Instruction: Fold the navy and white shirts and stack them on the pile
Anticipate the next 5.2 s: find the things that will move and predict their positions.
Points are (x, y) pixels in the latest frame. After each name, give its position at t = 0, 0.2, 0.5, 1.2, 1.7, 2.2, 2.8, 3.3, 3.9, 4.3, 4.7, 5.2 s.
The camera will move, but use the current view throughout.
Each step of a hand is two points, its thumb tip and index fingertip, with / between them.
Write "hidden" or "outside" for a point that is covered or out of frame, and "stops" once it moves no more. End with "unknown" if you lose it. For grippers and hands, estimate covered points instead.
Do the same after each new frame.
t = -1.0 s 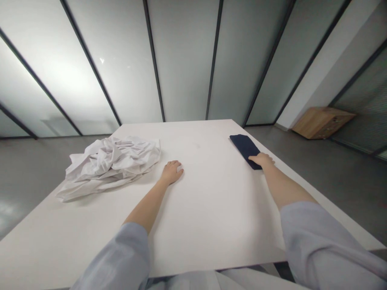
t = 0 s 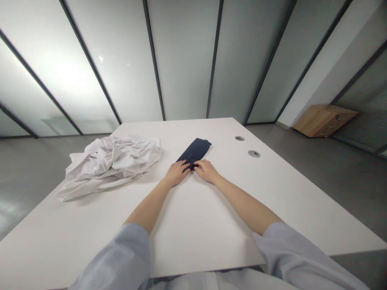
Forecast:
navy short-sleeved shirt: (195, 152) (195, 162) (186, 158) (192, 157) (186, 158) (195, 164) (196, 165) (195, 165) (199, 161) (195, 167) (198, 161) (206, 159)
left hand: (189, 171)/(189, 165) (182, 160)/(182, 169) (158, 155)/(163, 158) (185, 169)/(187, 169) (151, 160)/(153, 155) (173, 161)/(170, 153) (183, 170)/(180, 163) (182, 169)/(179, 161) (185, 172)/(193, 160) (182, 174)/(187, 170) (175, 167)/(177, 163) (168, 156)/(168, 164)
right hand: (194, 168)/(192, 166) (197, 166)/(196, 168) (194, 173)/(192, 166) (202, 161)/(205, 164) (196, 168)/(197, 163) (212, 160)/(212, 161) (222, 156)/(221, 157) (217, 157)/(214, 155) (196, 171)/(193, 174) (205, 157)/(201, 159) (210, 157)/(209, 155) (228, 146)/(234, 149)

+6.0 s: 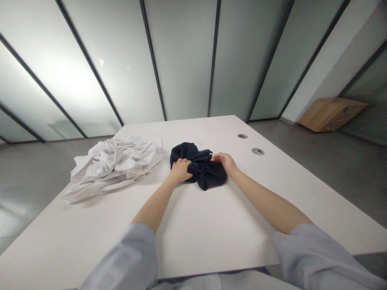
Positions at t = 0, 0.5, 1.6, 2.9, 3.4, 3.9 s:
navy short-sleeved shirt: (198, 166) (173, 126) (116, 149) stops
left hand: (190, 174)/(192, 166) (161, 138)/(158, 128) (177, 158)/(177, 155) (184, 168)/(180, 159) (185, 168)/(181, 160) (188, 170)/(181, 160)
right hand: (219, 157)/(213, 160) (231, 155)/(228, 157) (223, 154)/(222, 157) (211, 165)/(212, 157) (209, 165)/(211, 157) (206, 168)/(210, 158)

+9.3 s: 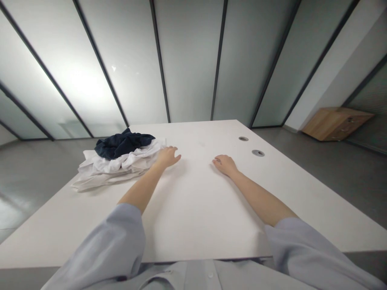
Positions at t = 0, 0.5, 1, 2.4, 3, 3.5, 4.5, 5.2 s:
navy short-sleeved shirt: (127, 146) (125, 142) (133, 128) (205, 161) (203, 157) stops
left hand: (180, 155)/(177, 150) (138, 143)/(124, 136) (141, 122)/(136, 117) (191, 165)/(187, 157) (192, 161)/(190, 159) (185, 161)/(181, 157) (185, 164)/(179, 156) (192, 164)/(187, 161)
right hand: (213, 161)/(213, 160) (214, 159)/(215, 165) (213, 159)/(215, 165) (208, 165)/(204, 165) (215, 160)/(220, 155) (214, 161)/(215, 165) (216, 161)/(218, 166) (217, 163)/(219, 162)

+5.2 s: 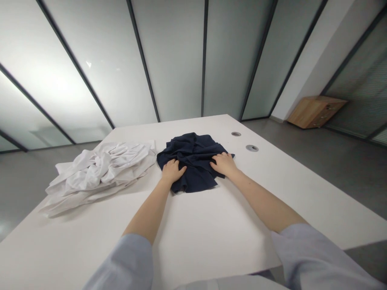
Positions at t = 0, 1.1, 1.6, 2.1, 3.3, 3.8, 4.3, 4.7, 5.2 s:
navy short-sleeved shirt: (194, 160) (195, 165) (194, 178) (193, 177) (197, 192) stops
left hand: (185, 166)/(179, 162) (188, 169)/(180, 161) (180, 183)/(178, 170) (179, 170)/(175, 160) (174, 158)/(177, 159) (169, 148)/(164, 138) (185, 161)/(177, 153) (181, 153)/(178, 146) (180, 144)/(181, 147)
right hand: (211, 162)/(213, 161) (207, 165)/(212, 159) (213, 171)/(216, 177) (207, 163)/(208, 156) (208, 156)/(213, 153) (211, 157)/(211, 155) (241, 132)/(239, 131) (199, 152)/(198, 145) (193, 146)/(196, 149)

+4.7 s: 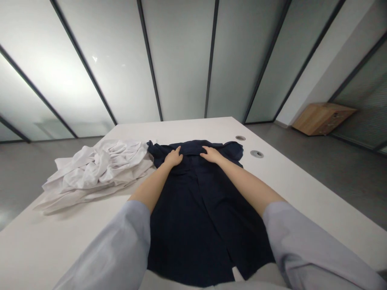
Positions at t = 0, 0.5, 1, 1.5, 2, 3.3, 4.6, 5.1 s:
navy short-sleeved shirt: (198, 200) (197, 197) (195, 194) (198, 193) (199, 185) (199, 193) stops
left hand: (183, 155)/(180, 147) (182, 145)/(182, 148) unknown
right hand: (201, 154)/(201, 147) (196, 148)/(199, 152) (196, 137)/(198, 132) (201, 166)/(203, 157) (205, 159)/(210, 152) (212, 161)/(212, 157) (229, 142)/(228, 133) (210, 152)/(211, 145)

